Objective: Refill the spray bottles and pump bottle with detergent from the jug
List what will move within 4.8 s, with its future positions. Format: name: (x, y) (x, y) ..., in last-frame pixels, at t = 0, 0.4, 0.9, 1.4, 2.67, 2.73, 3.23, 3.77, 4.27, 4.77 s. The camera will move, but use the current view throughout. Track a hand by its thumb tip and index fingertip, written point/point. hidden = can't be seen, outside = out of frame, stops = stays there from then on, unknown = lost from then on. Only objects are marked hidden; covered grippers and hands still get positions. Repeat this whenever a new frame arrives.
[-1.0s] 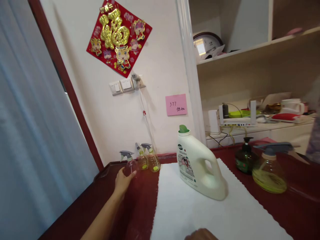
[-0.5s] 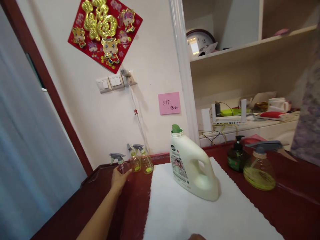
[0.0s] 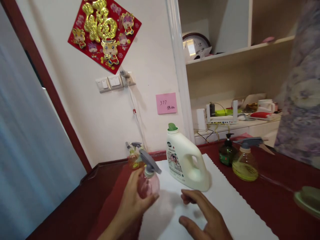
pink translucent spray bottle: (149, 186) (178, 207) (182, 220) (179, 210) (160, 184) (159, 183) (163, 189) (163, 191) (163, 188) (162, 187)
gray trigger spray head with tube: (149, 163) (197, 193) (195, 196) (200, 200) (171, 162) (172, 156) (204, 159) (213, 175) (281, 220) (273, 218)
left hand: (152, 187)/(143, 167) (185, 218)/(177, 186) (197, 236)/(187, 192) (190, 225)/(181, 187) (166, 194)/(157, 171) (165, 193)/(155, 170) (167, 192)/(159, 174) (166, 195)/(152, 170) (168, 191)/(159, 175) (167, 190)/(158, 174)
right hand: (183, 218)/(182, 195) (185, 211)/(188, 196) (194, 211)/(192, 183) (188, 199)/(186, 173) (174, 174)/(173, 173) (172, 169)/(174, 167) (192, 168)/(191, 154) (200, 180)/(199, 166) (278, 222)/(255, 202) (284, 231)/(256, 212)

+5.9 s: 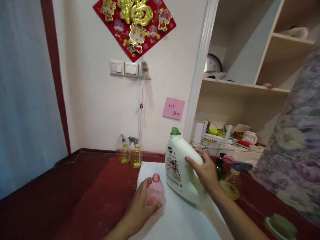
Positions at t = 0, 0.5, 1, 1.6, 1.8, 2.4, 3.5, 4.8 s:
pale green detergent jug: (183, 169) (214, 203) (227, 201) (226, 199) (225, 198) (222, 197) (223, 195) (224, 193)
right hand: (187, 156)/(193, 150) (205, 187)/(203, 171) (205, 196)/(200, 175) (203, 196)/(196, 175) (202, 195)/(195, 175) (198, 192)/(194, 175) (198, 191)/(192, 175) (206, 190)/(196, 175)

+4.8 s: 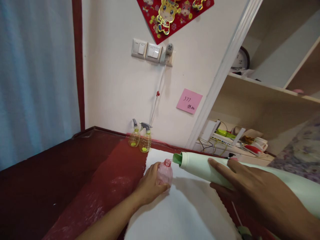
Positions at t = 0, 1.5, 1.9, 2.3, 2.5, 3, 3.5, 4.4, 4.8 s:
right hand: (223, 178)/(212, 164) (232, 175)/(214, 162) (233, 175)/(215, 163) (234, 176)/(216, 163) (238, 176)/(216, 163) (244, 180)/(219, 164) (245, 182)/(218, 164) (236, 175)/(217, 164) (218, 178)/(211, 164)

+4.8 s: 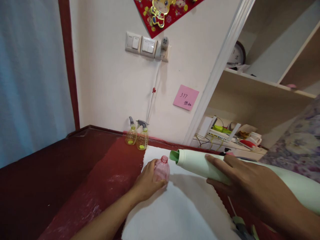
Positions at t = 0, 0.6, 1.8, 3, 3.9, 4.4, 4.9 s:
gray trigger spray head with tube: (242, 228) (242, 228) (242, 228) (241, 182) (167, 153) (164, 154) (161, 152)
pale green detergent jug: (239, 180) (219, 166) (200, 160) stops
right hand: (215, 173)/(208, 159) (210, 155)/(214, 144) (271, 184)/(264, 176) (245, 175)/(230, 169) (165, 149)/(168, 157) (162, 149)/(165, 156) (160, 154)/(164, 153)

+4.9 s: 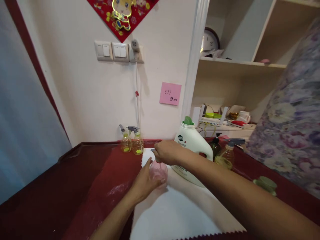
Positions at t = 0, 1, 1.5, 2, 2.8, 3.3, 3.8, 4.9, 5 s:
gray trigger spray head with tube: (156, 153) (162, 151) (160, 151) (160, 151) (161, 152) (164, 153) (164, 153) (162, 156) (162, 155)
left hand: (163, 176)/(156, 157) (162, 160)/(158, 152) (163, 156)/(158, 155) (164, 159)/(159, 152) (166, 161)/(160, 154) (165, 162)/(162, 156) (164, 168)/(161, 159) (165, 164)/(161, 157) (165, 161)/(160, 157)
right hand: (153, 156)/(158, 154) (163, 151)/(159, 150) (162, 152)/(159, 150) (162, 151)/(160, 150) (163, 152)/(160, 150) (163, 156)/(159, 150) (161, 151)/(165, 153) (160, 155)/(160, 154) (160, 154)/(159, 154)

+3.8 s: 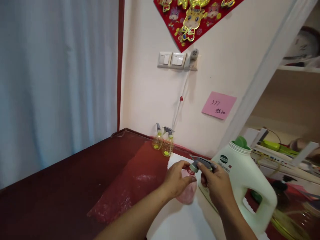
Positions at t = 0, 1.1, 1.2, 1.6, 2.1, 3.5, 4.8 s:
left hand: (194, 180)/(192, 168) (197, 176)/(193, 166) (198, 173)/(192, 166) (198, 168)/(197, 166) (198, 167)/(193, 164) (201, 168)/(198, 164) (199, 167)/(197, 163)
right hand: (197, 160)/(199, 164) (195, 163)/(193, 163) (195, 163)/(193, 163) (196, 163)/(193, 159) (197, 163)/(193, 160) (197, 163)/(194, 163) (196, 162)/(194, 162)

